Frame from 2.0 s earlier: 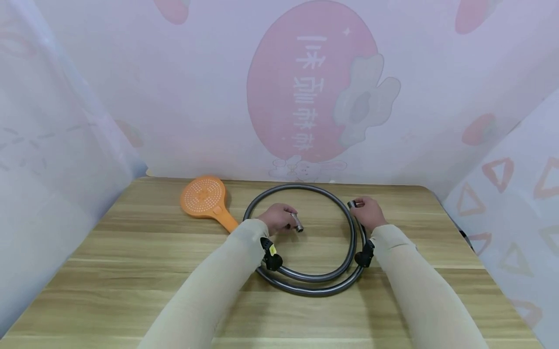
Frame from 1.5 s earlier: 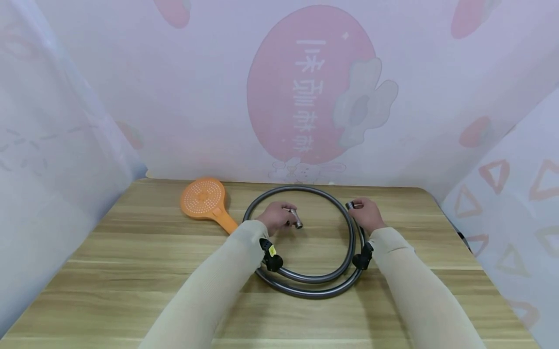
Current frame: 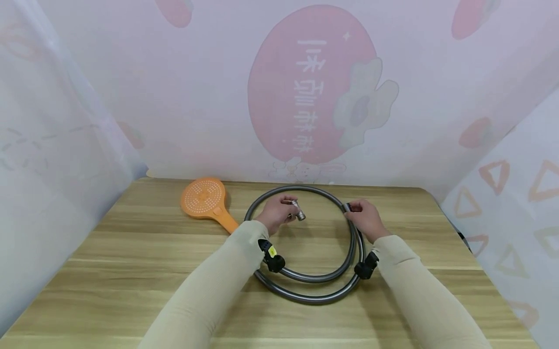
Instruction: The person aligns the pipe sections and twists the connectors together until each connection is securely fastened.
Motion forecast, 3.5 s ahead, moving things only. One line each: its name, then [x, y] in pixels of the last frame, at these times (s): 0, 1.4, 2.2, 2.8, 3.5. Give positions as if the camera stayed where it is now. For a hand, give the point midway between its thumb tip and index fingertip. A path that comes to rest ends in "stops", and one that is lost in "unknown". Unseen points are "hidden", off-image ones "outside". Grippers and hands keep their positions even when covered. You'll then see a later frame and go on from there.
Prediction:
small silver pipe connector: [298, 210] [300, 199] [304, 196] [305, 192] [310, 189]
left hand: [289, 205] [290, 191] [293, 188] [295, 184] [299, 181]
right hand: [336, 209] [328, 208] [326, 208] [323, 204] [318, 203]

